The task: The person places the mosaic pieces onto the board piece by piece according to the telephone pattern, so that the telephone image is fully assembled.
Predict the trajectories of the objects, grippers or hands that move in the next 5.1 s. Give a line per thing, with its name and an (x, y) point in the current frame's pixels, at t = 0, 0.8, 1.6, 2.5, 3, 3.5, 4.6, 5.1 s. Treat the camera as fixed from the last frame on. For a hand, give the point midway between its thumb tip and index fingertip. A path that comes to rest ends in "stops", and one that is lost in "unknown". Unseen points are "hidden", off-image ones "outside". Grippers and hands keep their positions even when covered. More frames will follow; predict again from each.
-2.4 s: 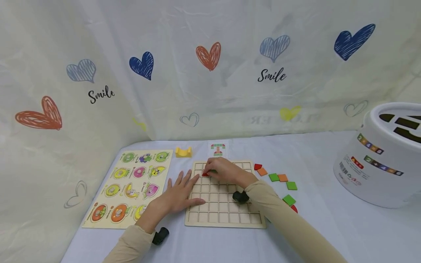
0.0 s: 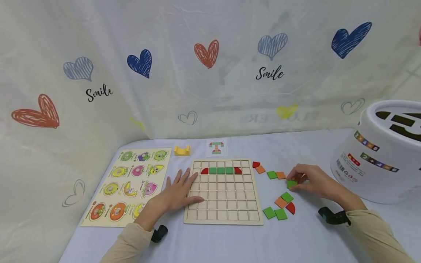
green square tile: (291, 184) (252, 178) (238, 178) stops
right hand: (295, 187) (257, 181) (243, 177) (243, 177) (243, 173) (260, 170) (277, 177) (276, 178)

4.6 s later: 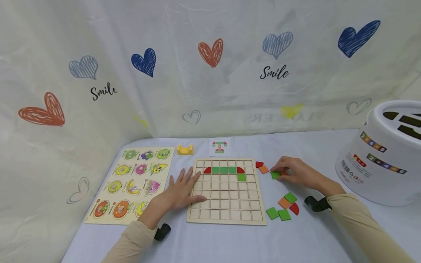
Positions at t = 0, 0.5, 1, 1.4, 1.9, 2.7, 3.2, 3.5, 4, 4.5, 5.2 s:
green square tile: (275, 175) (276, 175) (256, 175) (230, 176) (211, 176) (207, 177) stops
right hand: (280, 177) (280, 178) (262, 176) (236, 176) (216, 175) (211, 176) (211, 176) (211, 176) (213, 178) (234, 182) (287, 182)

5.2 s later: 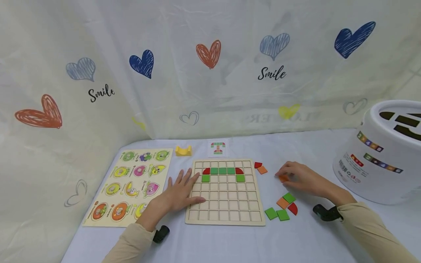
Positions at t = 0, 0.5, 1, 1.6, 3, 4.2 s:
orange square tile: (284, 178) (284, 178) (285, 178) (281, 177) (223, 178) (222, 178)
right hand: (285, 182) (288, 180) (289, 180) (284, 179) (227, 179) (228, 180)

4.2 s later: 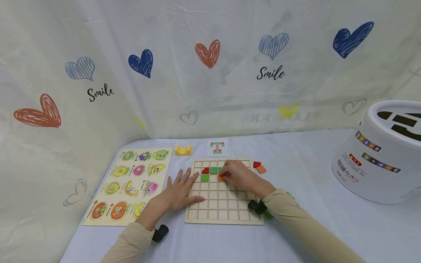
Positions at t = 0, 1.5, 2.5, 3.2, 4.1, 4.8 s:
orange square tile: (261, 169) hidden (261, 170) (261, 173) (263, 173) (228, 179)
right hand: (227, 179) (239, 176) (268, 173) (266, 175) (267, 174) (233, 180)

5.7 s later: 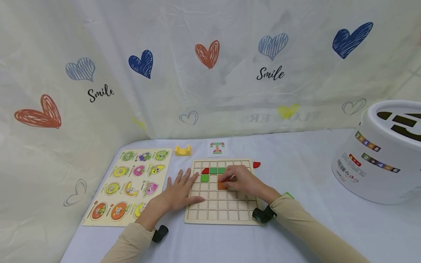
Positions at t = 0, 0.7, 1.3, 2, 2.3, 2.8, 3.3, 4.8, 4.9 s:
orange square tile: (281, 203) (281, 203) (281, 203) (281, 203) (281, 203) (281, 202) (280, 201) (266, 192) (258, 189)
right hand: (226, 185) (226, 186) (226, 188) (256, 195) (279, 205) (285, 210) (283, 208) (269, 196) (261, 193)

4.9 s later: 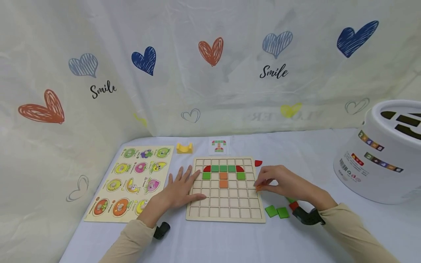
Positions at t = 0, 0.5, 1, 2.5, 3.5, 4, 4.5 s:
orange square tile: (260, 188) (231, 187) (224, 191) stops
red quarter-circle tile: (258, 163) (258, 163) (258, 163) (258, 163) (258, 163) (258, 163) (265, 170)
right hand: (263, 192) (235, 189) (228, 191) (228, 194) (263, 169) (262, 166) (267, 174)

